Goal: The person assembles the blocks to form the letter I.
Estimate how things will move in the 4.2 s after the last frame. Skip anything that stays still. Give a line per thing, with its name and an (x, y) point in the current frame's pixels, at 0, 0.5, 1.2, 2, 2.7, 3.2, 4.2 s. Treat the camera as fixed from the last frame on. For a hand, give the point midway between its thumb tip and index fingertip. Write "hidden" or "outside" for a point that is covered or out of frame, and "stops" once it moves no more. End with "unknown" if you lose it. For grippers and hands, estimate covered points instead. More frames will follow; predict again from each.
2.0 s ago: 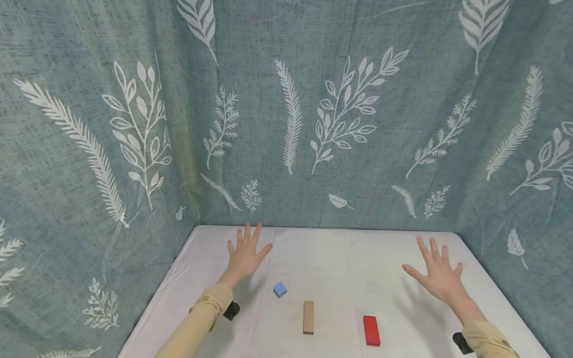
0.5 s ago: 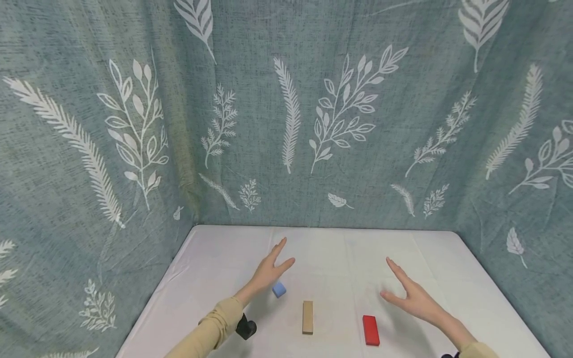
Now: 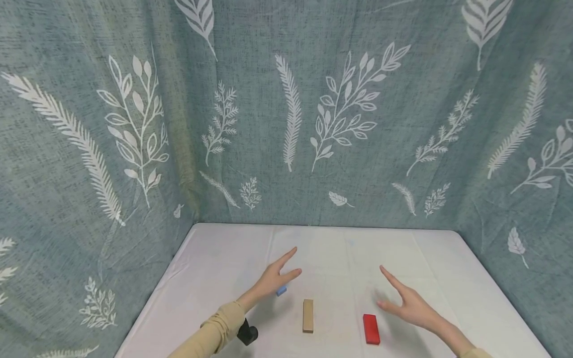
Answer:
plain wooden block: (308, 315) (308, 315) (308, 315) (308, 315) (308, 315) (308, 316) (314, 304)
left hand: (288, 255) (296, 272) (298, 295) (295, 308) (296, 311) (296, 311) (303, 299)
right hand: (364, 280) (360, 290) (356, 304) (354, 320) (355, 325) (356, 324) (355, 318)

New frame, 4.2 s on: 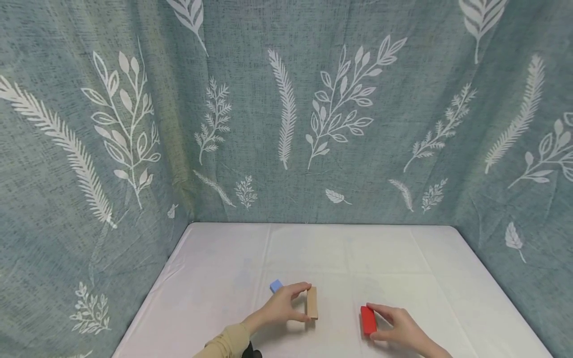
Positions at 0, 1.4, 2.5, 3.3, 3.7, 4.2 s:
red rectangular block: (368, 320) (350, 322) (343, 336) (341, 340) stops
right hand: (353, 316) (335, 317) (329, 330) (326, 334) stops

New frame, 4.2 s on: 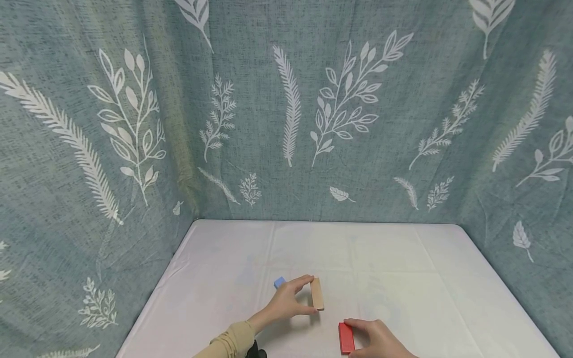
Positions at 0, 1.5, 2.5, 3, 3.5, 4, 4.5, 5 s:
plain wooden block: hidden (318, 298) (315, 299) (317, 297) (327, 290) (334, 283) (339, 285) (341, 291)

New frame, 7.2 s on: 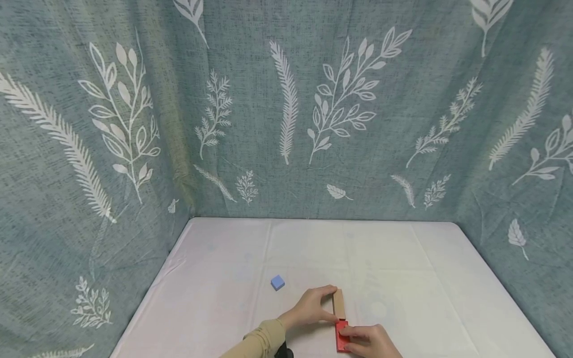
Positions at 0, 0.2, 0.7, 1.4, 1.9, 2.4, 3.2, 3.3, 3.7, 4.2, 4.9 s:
right hand: (328, 334) (328, 334) (328, 335) (328, 335) (328, 335) (328, 335) (327, 320) stops

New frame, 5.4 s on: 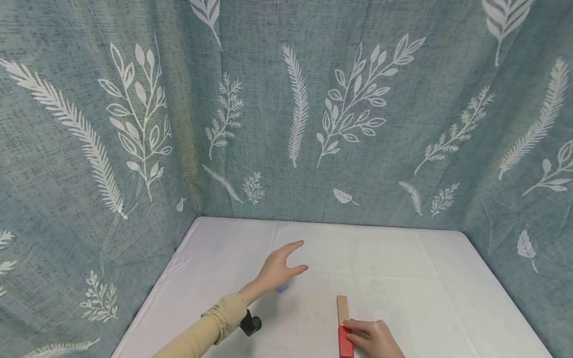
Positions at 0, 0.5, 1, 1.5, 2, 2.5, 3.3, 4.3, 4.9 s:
small blue block: (282, 288) (282, 288) (282, 288) (282, 288) (281, 284) (282, 284) (282, 285) (282, 285) (287, 272)
left hand: (294, 252) (274, 258) (271, 272) (270, 280) (270, 281) (271, 281) (270, 282) (270, 282) (275, 269)

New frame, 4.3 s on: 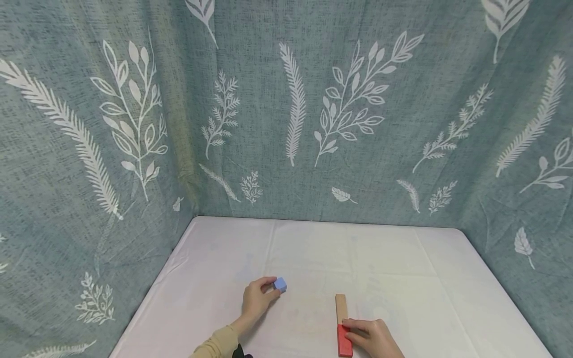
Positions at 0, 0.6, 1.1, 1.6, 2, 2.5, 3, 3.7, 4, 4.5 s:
small blue block: (280, 284) (285, 272) (292, 256) (301, 245) (309, 239) (322, 238) (329, 242) (334, 251) (335, 255) (336, 260)
left hand: (268, 282) (274, 269) (280, 253) (289, 242) (296, 236) (308, 236) (314, 239) (320, 248) (321, 251) (323, 256)

